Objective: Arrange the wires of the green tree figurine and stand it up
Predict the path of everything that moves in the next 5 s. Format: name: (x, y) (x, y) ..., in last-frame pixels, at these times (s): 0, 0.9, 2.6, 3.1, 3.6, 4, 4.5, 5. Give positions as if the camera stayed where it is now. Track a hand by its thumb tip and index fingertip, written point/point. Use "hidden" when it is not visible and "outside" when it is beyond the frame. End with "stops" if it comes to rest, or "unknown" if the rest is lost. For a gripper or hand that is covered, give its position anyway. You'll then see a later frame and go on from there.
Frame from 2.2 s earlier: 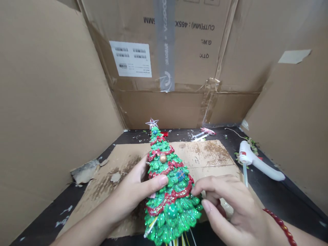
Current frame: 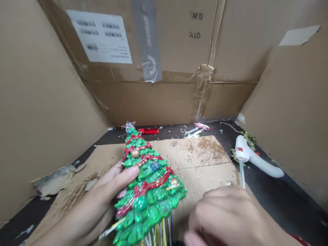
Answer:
green Christmas tree figurine: (143, 183) (143, 181) (121, 160) (111, 153) (110, 152) (107, 153) (111, 154) (109, 151)
bundle of colored wires: (160, 234) (167, 241) hidden hidden (153, 197) (152, 201) (154, 203) (152, 196)
left hand: (147, 174)/(143, 153) (139, 170)/(139, 159) (113, 149)/(122, 143) (111, 150)/(115, 138) (111, 152)/(114, 138) (102, 146)/(112, 137) (108, 153)/(115, 138) (102, 140)/(113, 136)
right hand: (190, 240)/outside (169, 219)/(174, 233) unknown

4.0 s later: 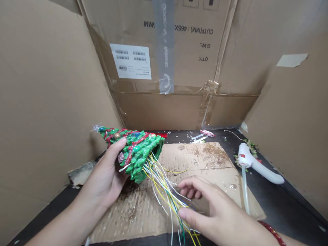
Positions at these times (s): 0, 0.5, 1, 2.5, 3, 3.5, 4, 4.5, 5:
green Christmas tree figurine: (133, 149) (136, 150) (134, 148) (134, 149) (136, 149) (140, 152) (154, 167) (152, 166) (140, 150)
bundle of colored wires: (167, 190) (168, 191) (167, 185) hidden hidden (170, 191) (181, 217) (184, 206) (182, 190)
left hand: (135, 143)/(134, 137) (138, 148)/(137, 139) (133, 139)/(135, 137) (133, 139)/(135, 137) (138, 147)/(137, 137) (140, 149)/(137, 138) (149, 160)/(148, 147) (151, 163)/(148, 149) (147, 160)/(134, 141)
right hand: (183, 215)/(178, 193) (189, 190)/(192, 198) (195, 185)/(201, 205) unknown

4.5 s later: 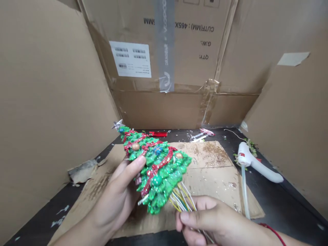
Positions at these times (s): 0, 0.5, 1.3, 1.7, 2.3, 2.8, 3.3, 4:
green Christmas tree figurine: (152, 164) (140, 148) (140, 149) (139, 149) (139, 146) (140, 145) (140, 142) (140, 142)
bundle of colored wires: (183, 203) (182, 187) (181, 186) (179, 183) (175, 180) (175, 184) (178, 182) (184, 183)
left hand: (151, 161)/(148, 147) (147, 158)/(134, 139) (152, 160)/(137, 137) (154, 156)/(137, 137) (151, 156)/(134, 136) (152, 156)/(134, 132) (157, 174)/(166, 162) (174, 205)/(178, 208)
right hand: (180, 220)/(179, 234) (181, 200)/(188, 216) (189, 199)/(196, 208) (191, 198)/(196, 207) (196, 193)/(197, 200) (199, 188)/(201, 197) (204, 188)/(203, 196) (198, 181)/(196, 189)

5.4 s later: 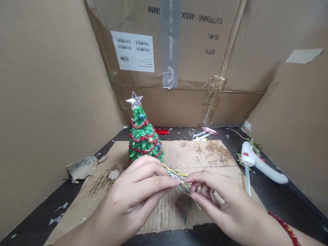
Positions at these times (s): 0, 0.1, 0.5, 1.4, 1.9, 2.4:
left hand: (162, 186)/(182, 187) (160, 186)/(177, 188) (165, 189)/(187, 189) (166, 194)/(185, 191) (174, 200)/(185, 201) (178, 210)/(181, 217)
right hand: (197, 198)/(185, 187) (198, 196)/(184, 183) (197, 196)/(186, 185) (199, 186)/(198, 192) (199, 189)/(198, 193) (197, 195)/(198, 202)

